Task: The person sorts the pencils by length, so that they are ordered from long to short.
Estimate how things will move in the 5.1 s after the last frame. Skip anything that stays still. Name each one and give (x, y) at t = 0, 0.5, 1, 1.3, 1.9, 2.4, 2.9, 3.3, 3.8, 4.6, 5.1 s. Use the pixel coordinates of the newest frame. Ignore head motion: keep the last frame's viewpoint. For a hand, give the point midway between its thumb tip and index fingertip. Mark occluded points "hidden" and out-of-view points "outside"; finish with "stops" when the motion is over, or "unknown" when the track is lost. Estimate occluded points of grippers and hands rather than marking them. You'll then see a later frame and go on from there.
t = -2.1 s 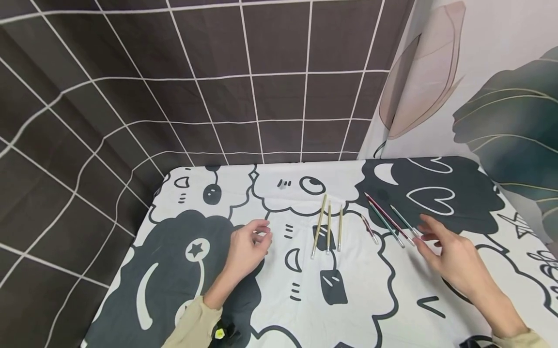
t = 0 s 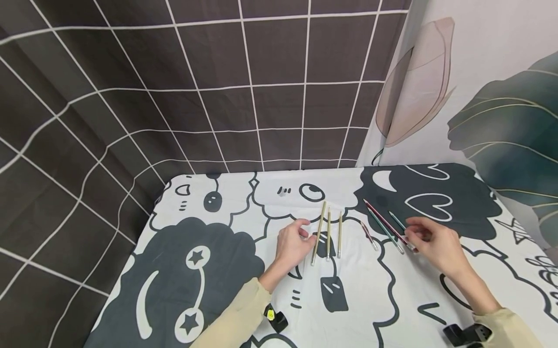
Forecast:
right hand: (414, 229) (412, 227) (408, 226) (406, 226) (403, 227) (402, 227) stops

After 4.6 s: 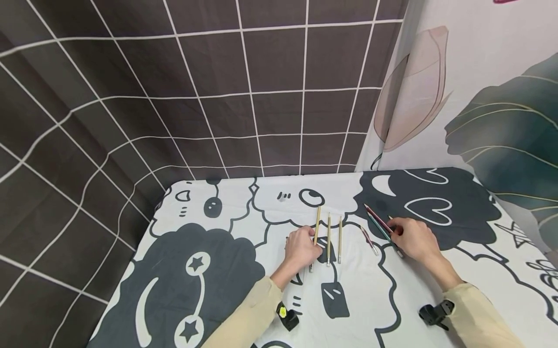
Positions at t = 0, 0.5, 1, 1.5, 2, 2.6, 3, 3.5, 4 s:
long yellow pencil: (316, 238) (316, 238) (311, 236) (303, 236) (290, 239) (274, 242) (267, 243) stops
long red pencil: (389, 229) (391, 228) (386, 229) (374, 229) (359, 232) (338, 237) (328, 239) (321, 241) (318, 242)
left hand: (319, 243) (319, 243) (315, 242) (306, 243) (292, 245) (275, 248) (268, 248) stops
right hand: (397, 232) (398, 230) (392, 229) (380, 230) (364, 234) (344, 238) (333, 240) (325, 243) (323, 243)

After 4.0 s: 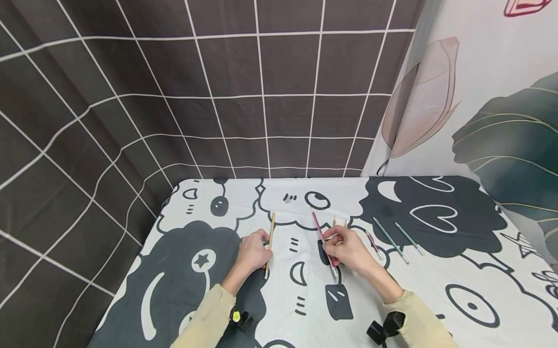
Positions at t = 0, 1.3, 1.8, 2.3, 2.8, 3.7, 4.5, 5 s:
long red pencil: (324, 244) (295, 250) (290, 250) (283, 248) stops
right hand: (328, 245) (298, 250) (294, 249) (289, 249) stops

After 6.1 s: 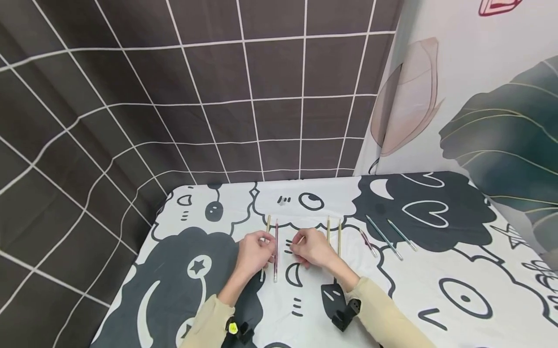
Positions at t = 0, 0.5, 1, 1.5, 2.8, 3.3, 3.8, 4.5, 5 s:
left hand: (278, 243) (294, 244) (303, 244) (311, 244) (328, 241) (331, 240) stops
right hand: (296, 248) (314, 241) (339, 238) (362, 235) (399, 228) (399, 229) (396, 231) stops

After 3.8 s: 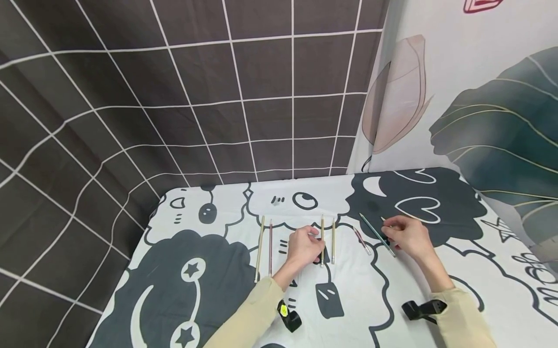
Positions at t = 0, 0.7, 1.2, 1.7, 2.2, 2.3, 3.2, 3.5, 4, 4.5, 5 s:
right hand: (389, 229) (387, 230) (387, 231) (386, 231) (385, 233) (385, 233) (383, 234) (383, 234) (382, 234) (380, 234) (378, 232)

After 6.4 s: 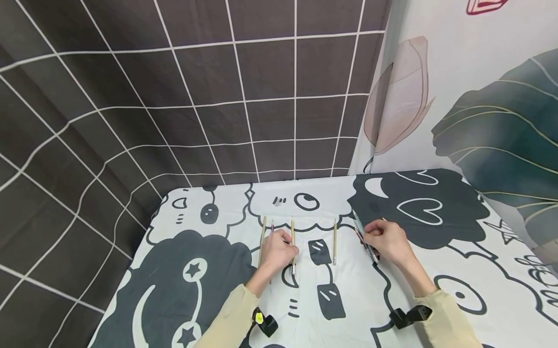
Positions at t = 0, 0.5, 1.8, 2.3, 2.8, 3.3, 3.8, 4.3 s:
medium yellow pencil: (293, 246) (288, 247) (281, 250) stops
long green pencil: (365, 237) (356, 241) (337, 248) (331, 248) (328, 249) (318, 254) (309, 253) (302, 253)
left hand: (295, 249) (291, 250) (285, 253) (285, 256) stops
right hand: (371, 236) (362, 238) (342, 244) (337, 245) (334, 246) (323, 251) (313, 252) (306, 253)

